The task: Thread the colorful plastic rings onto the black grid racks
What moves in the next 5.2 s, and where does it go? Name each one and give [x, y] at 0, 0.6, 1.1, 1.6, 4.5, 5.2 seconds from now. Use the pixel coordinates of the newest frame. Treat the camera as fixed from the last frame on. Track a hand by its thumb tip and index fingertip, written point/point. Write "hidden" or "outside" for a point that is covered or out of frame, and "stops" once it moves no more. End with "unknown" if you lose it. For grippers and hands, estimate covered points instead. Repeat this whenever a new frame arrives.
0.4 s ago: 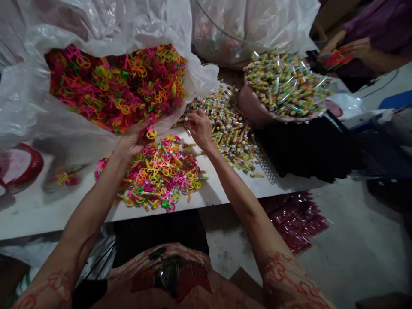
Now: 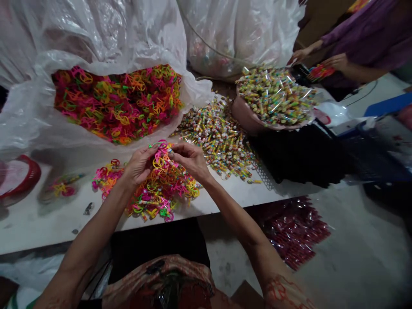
black plastic grid rack: hidden hidden hidden hidden [336, 138] [390, 116]
pink and yellow plastic ring toy: [163, 153] [165, 153] [167, 157] [174, 185] hidden hidden
left hand: [164, 146]/[159, 147] [167, 145]/[161, 153] [166, 149]/[159, 157] [163, 180]/[156, 189] unknown
right hand: [166, 154]/[169, 153] [164, 155]/[166, 154] [165, 164]/[162, 164] [166, 189]/[164, 183] [365, 144]/[362, 141] [400, 124]/[382, 121]

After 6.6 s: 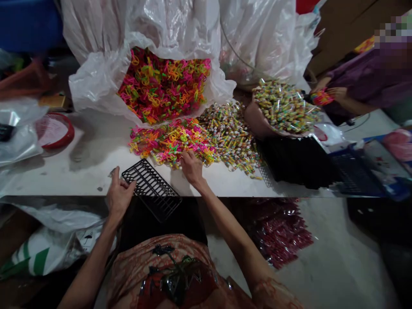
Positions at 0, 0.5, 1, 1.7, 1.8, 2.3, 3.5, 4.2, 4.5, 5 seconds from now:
black plastic grid rack: [151, 190] [159, 182] [158, 181] [160, 178] [160, 178] [160, 178] [160, 178] [162, 174] stops
green and pink plastic ring toy: hidden [168, 150] [144, 167] [140, 161] [140, 166] [140, 173] [144, 179] [142, 165] [136, 169] [131, 177]
left hand: [133, 181]/[120, 169] [135, 184]/[129, 186] [133, 171]/[130, 167] [143, 158]/[139, 158] [143, 160]/[139, 162] [142, 167]/[139, 167] [149, 172]/[147, 168] [141, 187]/[138, 181] [134, 172]/[133, 167] [137, 172]/[133, 171]
right hand: [179, 159]/[177, 159] [168, 157]/[168, 159] [144, 175]/[148, 172] [149, 167]/[149, 165] [148, 165]/[147, 165] [143, 166]/[144, 168] [147, 186]/[150, 186] [144, 175]/[149, 174] [141, 181]/[141, 181] [139, 182]/[133, 182]

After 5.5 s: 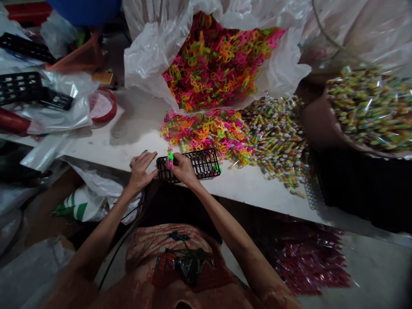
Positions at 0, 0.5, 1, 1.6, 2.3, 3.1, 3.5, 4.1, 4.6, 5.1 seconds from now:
green and pink plastic ring toy: [171, 159] [167, 156] [163, 156] [169, 156] [165, 160] [166, 153] [159, 155] [157, 163] [157, 161] [157, 158]
orange and yellow plastic ring toy: hidden hidden hidden hidden hidden hidden hidden [171, 153] [172, 158] [179, 160]
left hand: [157, 167]/[156, 154] [159, 167]/[157, 151] [162, 166]/[158, 154] [160, 173]/[158, 157] [158, 173]/[156, 151] [157, 165]/[156, 146] [156, 165]/[156, 147] [160, 165]/[159, 162] stops
right hand: [166, 163]/[168, 164] [160, 161]/[163, 161] [163, 162]/[170, 159] [163, 164]/[167, 162] [159, 162]/[162, 165] [161, 154]/[162, 157] [161, 157]/[159, 156] [182, 157]/[180, 153] [173, 166]/[176, 166] [167, 168]/[172, 166]

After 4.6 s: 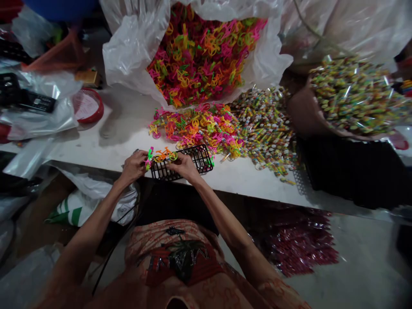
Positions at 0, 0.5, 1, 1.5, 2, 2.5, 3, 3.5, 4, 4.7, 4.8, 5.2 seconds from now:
orange and yellow plastic ring toy: [164, 155] [171, 157] [158, 172] [152, 174] [155, 172] stops
pink and orange plastic ring toy: hidden hidden hidden hidden hidden hidden [165, 148] [172, 150] [167, 149] [161, 150] [160, 151] [158, 154]
left hand: [151, 162]/[151, 164] [150, 160]/[151, 162] [150, 160]/[153, 161] [148, 161]/[153, 158] [158, 159]/[156, 140] [158, 161]/[155, 142] [158, 160]/[154, 141] [157, 161]/[153, 141] [150, 153]/[148, 139] [154, 152]/[152, 140] stops
right hand: [166, 163]/[168, 162] [160, 165]/[165, 163] [152, 175]/[154, 178] [153, 177]/[153, 178] [157, 177]/[154, 174] [181, 129]/[177, 132] [171, 157]/[170, 156] [169, 160]/[169, 158] [162, 158]/[162, 157] [160, 158]/[157, 162] stops

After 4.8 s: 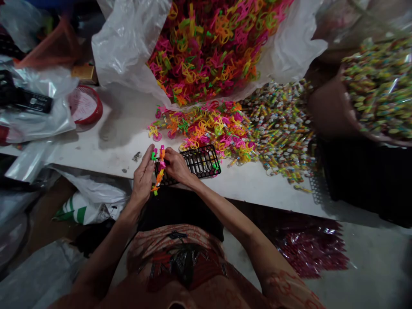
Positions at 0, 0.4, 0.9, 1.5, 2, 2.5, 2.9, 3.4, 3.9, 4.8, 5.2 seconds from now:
pink and yellow plastic ring toy: [154, 133] [154, 133] [154, 133] [154, 133] [154, 133] [152, 130] [139, 126] [140, 138] [145, 143] [146, 163] [147, 163]
small clear candy tube: hidden hidden [168, 140] [172, 171] [182, 159] [166, 137] [151, 131] [161, 138] [155, 143] [152, 157] [153, 157]
left hand: [154, 159]/[153, 145] [154, 159]/[154, 144] [159, 161]/[160, 146] [161, 166]/[160, 148] [150, 151]/[150, 134] [155, 133]/[151, 132] [142, 118]/[137, 122] [147, 131]/[139, 128] [151, 133]/[143, 133] [157, 135]/[150, 135] [156, 135]/[150, 136]
right hand: [163, 162]/[160, 165] [163, 164]/[157, 162] [168, 144]/[162, 144] [172, 168]/[171, 166] [177, 161]/[175, 159] [170, 142]/[165, 138] [151, 132]/[147, 131] [162, 140]/[156, 139] [157, 147]/[151, 145] [151, 162]/[145, 160] [153, 161]/[146, 158]

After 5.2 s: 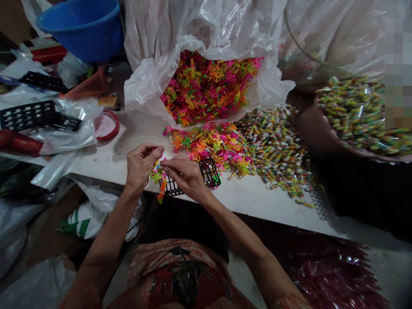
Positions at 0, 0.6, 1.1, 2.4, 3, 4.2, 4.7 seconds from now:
pink and yellow plastic ring toy: [157, 169] [157, 167] [176, 168] [180, 181] [173, 187] hidden hidden
left hand: [166, 147]/[160, 148] [162, 146]/[160, 148] [173, 162]/[173, 151] [165, 176]/[164, 160] [158, 173]/[155, 156] [162, 164]/[162, 154] [163, 165]/[164, 155]
right hand: [162, 168]/[156, 166] [163, 164]/[158, 160] [180, 175]/[178, 176] [172, 190]/[172, 190] [168, 192]/[171, 194] [173, 159]/[174, 156] [163, 173]/[161, 171]

